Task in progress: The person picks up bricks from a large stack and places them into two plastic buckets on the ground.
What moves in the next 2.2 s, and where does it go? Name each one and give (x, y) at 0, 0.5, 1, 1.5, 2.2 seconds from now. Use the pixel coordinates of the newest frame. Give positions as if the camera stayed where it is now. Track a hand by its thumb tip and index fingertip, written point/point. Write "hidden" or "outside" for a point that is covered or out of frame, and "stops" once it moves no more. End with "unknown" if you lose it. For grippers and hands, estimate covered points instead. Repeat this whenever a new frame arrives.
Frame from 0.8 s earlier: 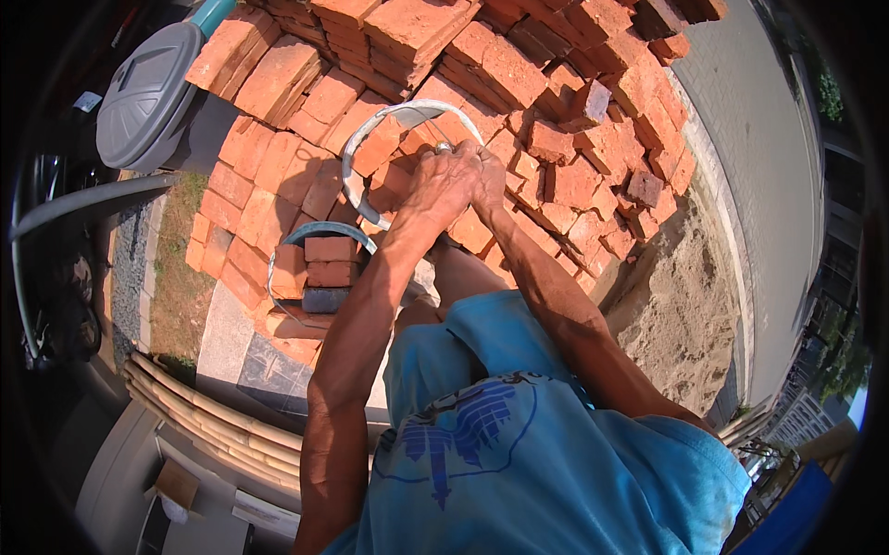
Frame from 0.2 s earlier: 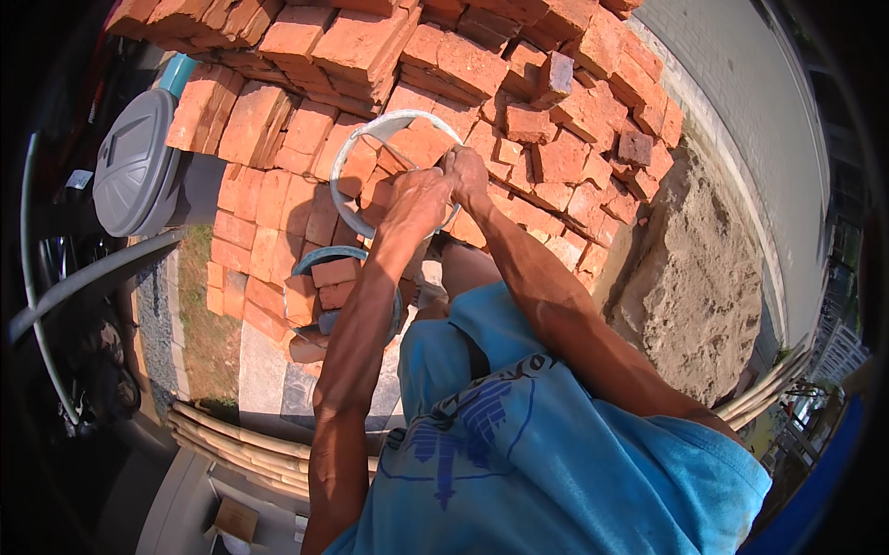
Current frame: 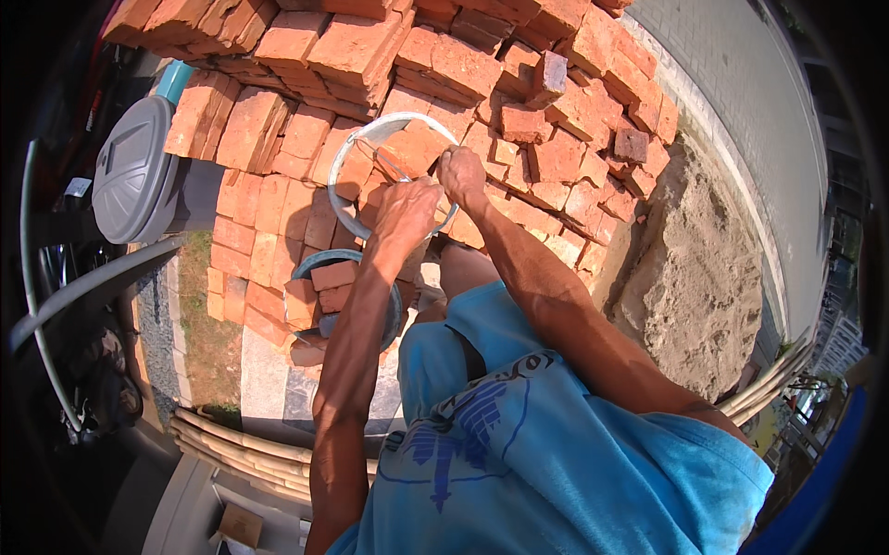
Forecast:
left hand: (429, 199)/(434, 197) (420, 208)/(422, 209) (425, 206)/(427, 205) (413, 177)/(410, 168) (411, 186)/(422, 182)
right hand: (446, 152)/(447, 161) (443, 152)/(444, 162) (445, 152)/(446, 159) (447, 149)/(449, 159) (457, 147)/(466, 150)

